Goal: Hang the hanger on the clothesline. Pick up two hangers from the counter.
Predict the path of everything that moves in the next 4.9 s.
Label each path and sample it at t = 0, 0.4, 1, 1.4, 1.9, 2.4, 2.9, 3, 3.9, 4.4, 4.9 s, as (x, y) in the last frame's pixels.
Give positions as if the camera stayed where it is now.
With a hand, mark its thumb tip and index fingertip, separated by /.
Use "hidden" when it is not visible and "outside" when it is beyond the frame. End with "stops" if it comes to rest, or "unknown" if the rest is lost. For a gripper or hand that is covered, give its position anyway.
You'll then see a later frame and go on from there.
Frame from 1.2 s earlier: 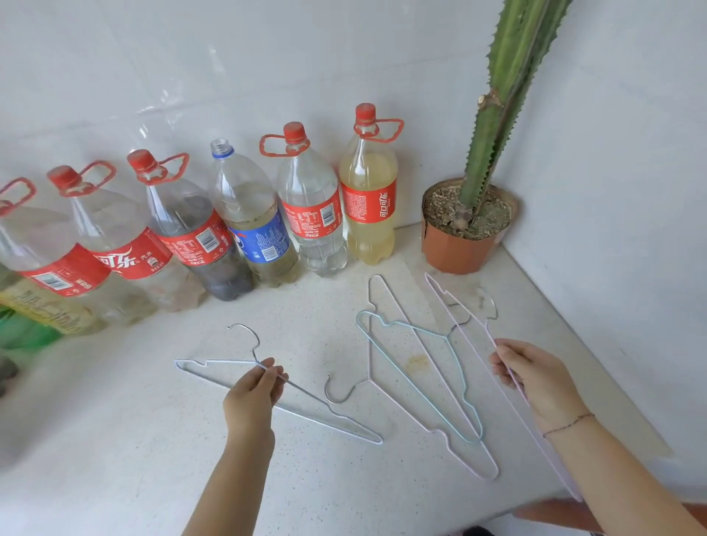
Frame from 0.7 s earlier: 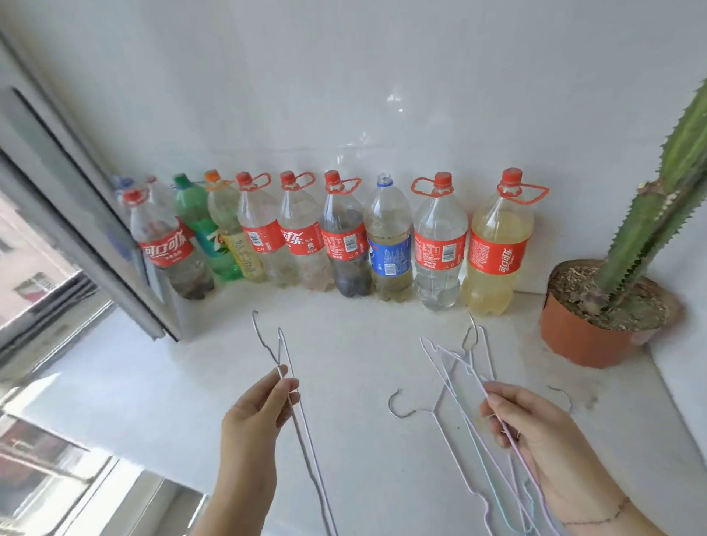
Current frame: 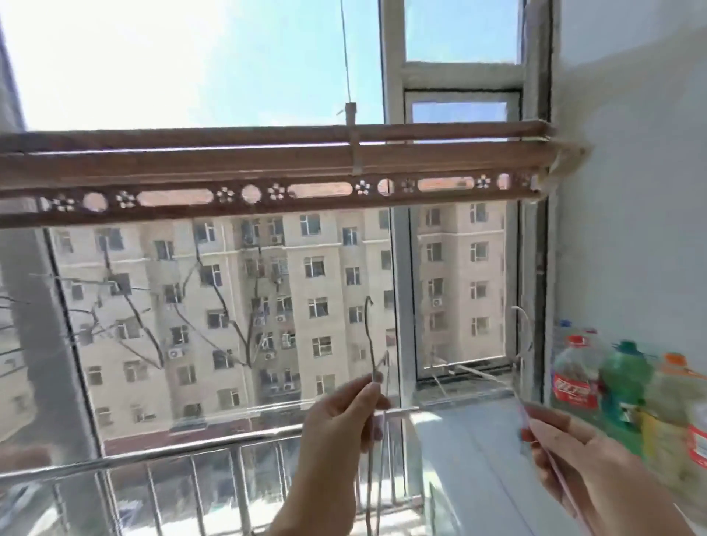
pale lavender wire hanger: (376, 442) (332, 372) (352, 329) (352, 324) (337, 306) stops
lilac wire hanger: (530, 442) (395, 356) (409, 313) (409, 314) (395, 304) stops
left hand: (378, 390)/(387, 379) (312, 267)/(323, 262) (327, 252)/(332, 251) (328, 263)/(331, 263) (324, 352)/(327, 343) outside outside outside outside outside outside
right hand: (518, 429)/(510, 414) (366, 283)/(360, 272) (387, 251)/(383, 242) (389, 256)/(384, 256) (446, 345)/(452, 339) outside unknown

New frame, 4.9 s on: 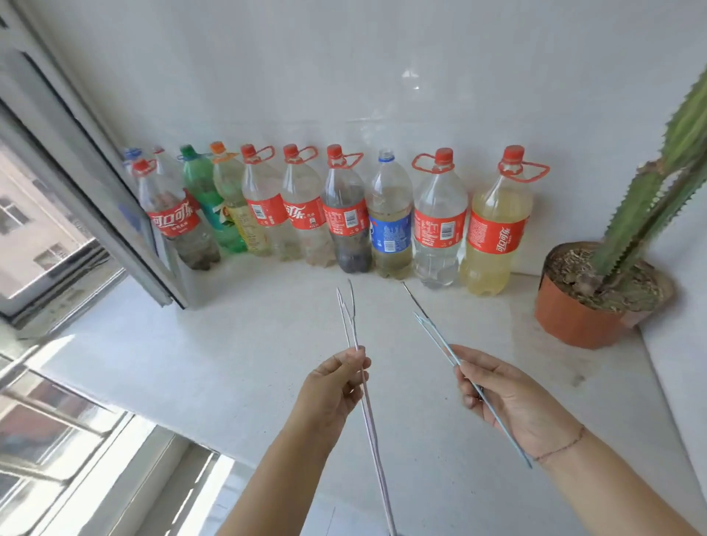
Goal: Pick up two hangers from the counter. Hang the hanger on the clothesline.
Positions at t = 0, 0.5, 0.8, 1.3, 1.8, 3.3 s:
pale pink wire hanger: (365, 403) (59, 393) outside outside outside hidden
light blue wire hanger: (470, 381) (185, 299) outside outside outside outside
left hand: (365, 354)/(367, 354) (12, 253)/(29, 238) outside outside outside unknown
right hand: (468, 374)/(442, 353) (184, 254)/(175, 246) outside outside outside outside

